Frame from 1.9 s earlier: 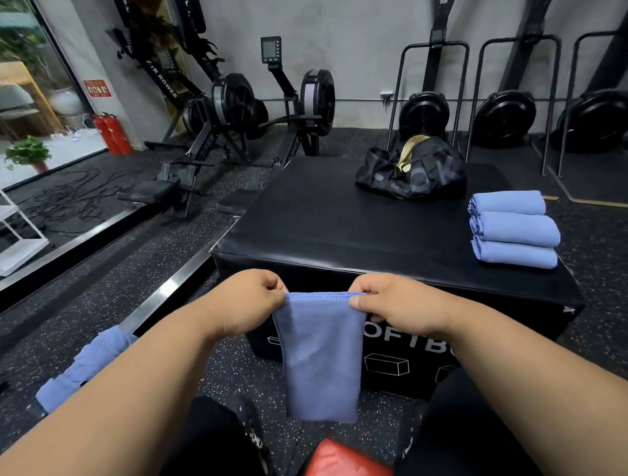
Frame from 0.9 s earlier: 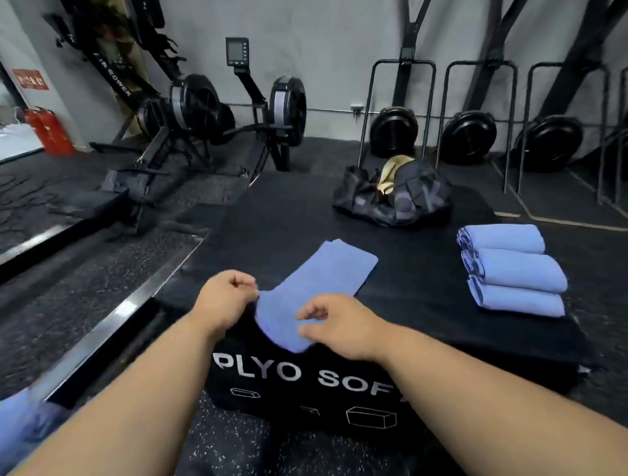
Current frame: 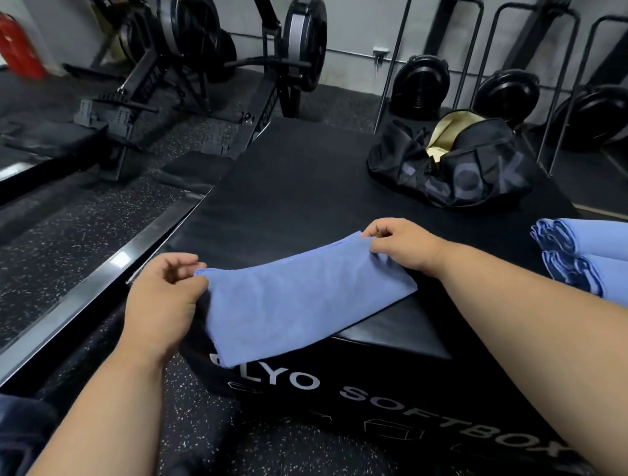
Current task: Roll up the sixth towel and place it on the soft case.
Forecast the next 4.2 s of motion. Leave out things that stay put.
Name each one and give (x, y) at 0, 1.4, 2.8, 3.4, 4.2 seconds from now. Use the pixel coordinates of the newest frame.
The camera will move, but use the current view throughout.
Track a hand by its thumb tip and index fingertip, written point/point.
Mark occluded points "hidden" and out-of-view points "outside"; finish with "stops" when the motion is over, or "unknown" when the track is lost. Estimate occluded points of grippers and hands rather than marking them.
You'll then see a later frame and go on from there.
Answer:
left hand: (202, 280)/(199, 261) (210, 287)/(205, 289) (205, 302)/(216, 292) (207, 286)/(211, 293) (197, 295)/(195, 283)
right hand: (377, 250)/(365, 250) (367, 243)/(373, 243) (373, 236)/(367, 233) (374, 237)/(369, 234) (351, 234)/(354, 231)

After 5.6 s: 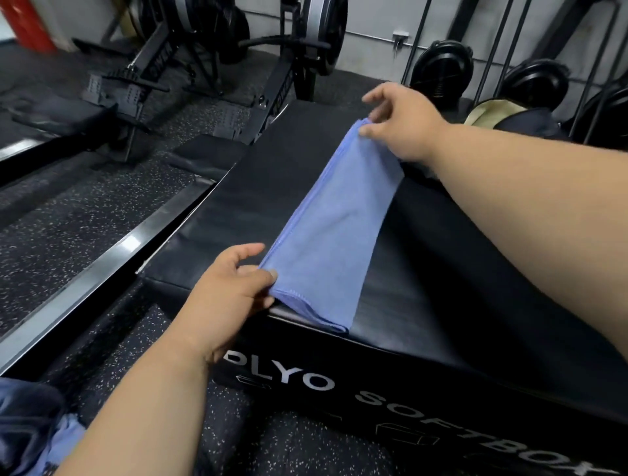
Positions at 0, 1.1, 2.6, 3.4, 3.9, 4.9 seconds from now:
blue microfiber towel: (336, 229) (317, 243) (320, 245) (334, 265) stops
left hand: (278, 277)/(268, 251) (263, 288)/(264, 261) (264, 310)/(270, 286) (286, 301)/(280, 309) (312, 296)/(299, 281) (289, 276)/(262, 306)
right hand: (359, 131)/(365, 106) (310, 255)/(301, 235) (335, 325)/(323, 297) (380, 321)/(378, 296) (371, 308)/(371, 285) (376, 289)/(375, 273)

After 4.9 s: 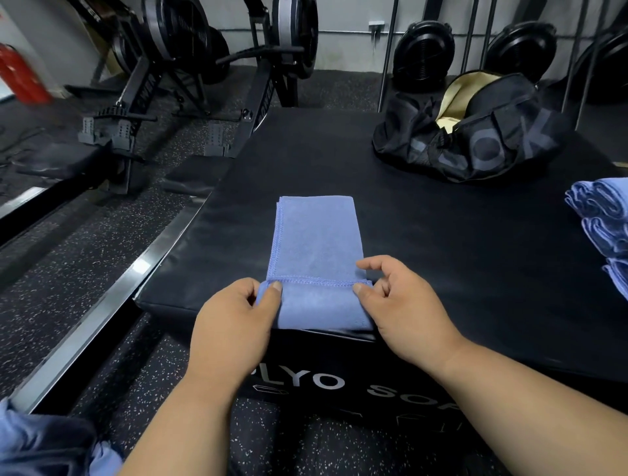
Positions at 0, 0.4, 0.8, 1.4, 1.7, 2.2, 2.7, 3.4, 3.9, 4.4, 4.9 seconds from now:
blue microfiber towel: (316, 262) (318, 263) (316, 263) (310, 264) (312, 279) (312, 277) (318, 275) (314, 276) (322, 295) (323, 289) (324, 290)
left hand: (273, 281)/(251, 314) (286, 297)/(303, 291) (312, 341)/(307, 282) (278, 301)/(279, 300) (275, 288)/(263, 271) (278, 289)/(268, 268) (290, 296)/(291, 284) (285, 325)/(286, 278) (280, 287)/(275, 269) (278, 267)/(275, 268) (286, 276)/(283, 263)
right hand: (362, 282)/(358, 266) (360, 287)/(361, 278) (346, 327)/(339, 299) (361, 309)/(350, 277) (357, 290)/(357, 269) (352, 282)/(357, 258) (358, 284)/(355, 275) (340, 322)/(333, 271) (364, 273)/(368, 254) (361, 266)/(364, 249) (358, 271)/(374, 284)

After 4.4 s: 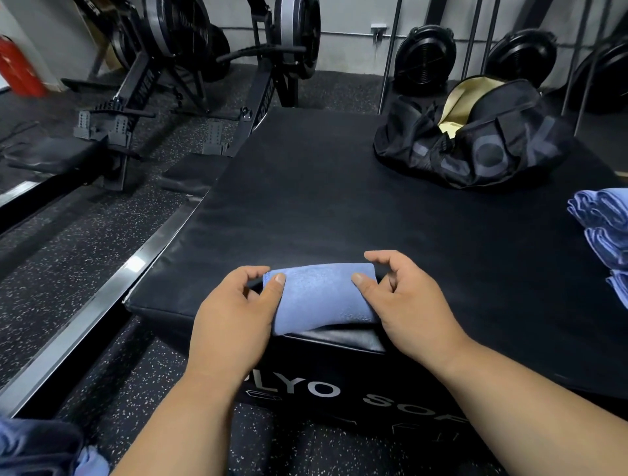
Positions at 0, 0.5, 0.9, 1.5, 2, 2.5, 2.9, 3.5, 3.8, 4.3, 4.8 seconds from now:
blue microfiber towel: (322, 296) (319, 295) (347, 292) (350, 303) (333, 291) (329, 284) (321, 285) (326, 266) (366, 261) (540, 216) (584, 218)
left hand: (275, 273)/(272, 274) (283, 282)/(280, 268) (313, 295)/(298, 256) (393, 336)/(372, 274) (342, 295)/(316, 302) (366, 314)/(321, 306) (339, 300)/(338, 301) (382, 274)/(385, 273) (445, 273)/(448, 269) (540, 305)/(512, 282) (548, 312)/(509, 285)
right hand: (361, 273)/(365, 256) (358, 279)/(374, 292) (391, 275)/(410, 282) (397, 312)/(377, 275) (409, 303)/(419, 289) (425, 309)/(432, 269) (430, 306)/(409, 279) (460, 296)/(453, 255) (538, 279)/(508, 254) outside outside

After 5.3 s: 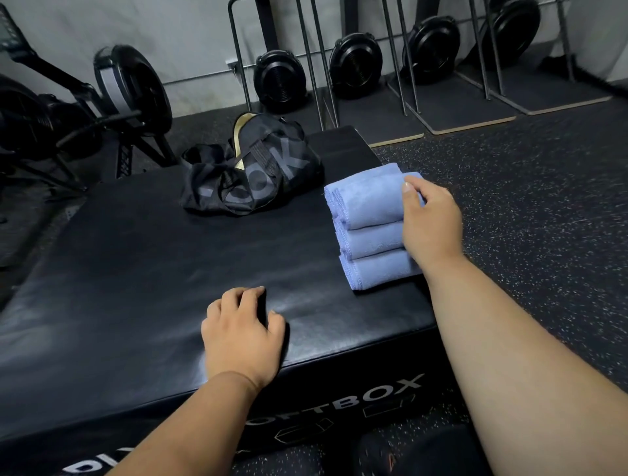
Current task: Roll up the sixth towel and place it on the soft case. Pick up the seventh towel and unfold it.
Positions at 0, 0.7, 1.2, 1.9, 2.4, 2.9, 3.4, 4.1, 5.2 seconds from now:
blue microfiber towel: (379, 199) (376, 199) (369, 189) stops
left hand: (269, 311)/(261, 291) (269, 311)/(261, 291) (270, 310)/(262, 291) (46, 469)/(49, 440) outside outside outside outside outside
right hand: (409, 187)/(403, 178) (420, 185)/(405, 189) (305, 238)/(293, 225) (61, 416)/(59, 406) outside outside outside outside outside

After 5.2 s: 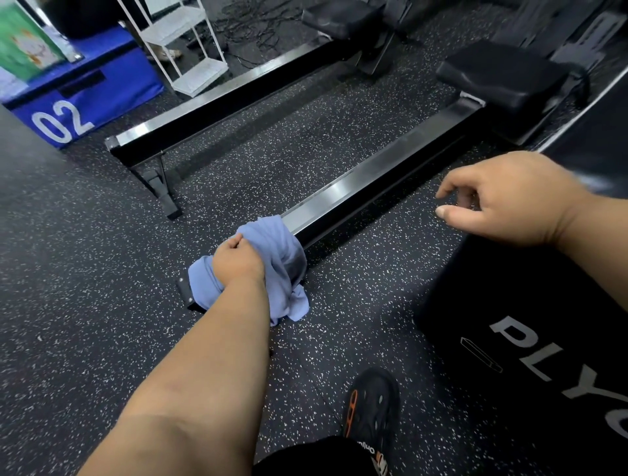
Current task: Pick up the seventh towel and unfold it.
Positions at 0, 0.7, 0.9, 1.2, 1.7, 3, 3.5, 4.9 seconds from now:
blue microfiber towel: (272, 261) (301, 212) (382, 239) (564, 405) hidden hidden hidden outside
left hand: (242, 243)/(243, 235) (240, 139)/(235, 112) (343, 115)/(342, 50) unknown
right hand: (438, 211)/(441, 202) (465, 213)/(457, 182) (523, 280)/(503, 260) outside unknown

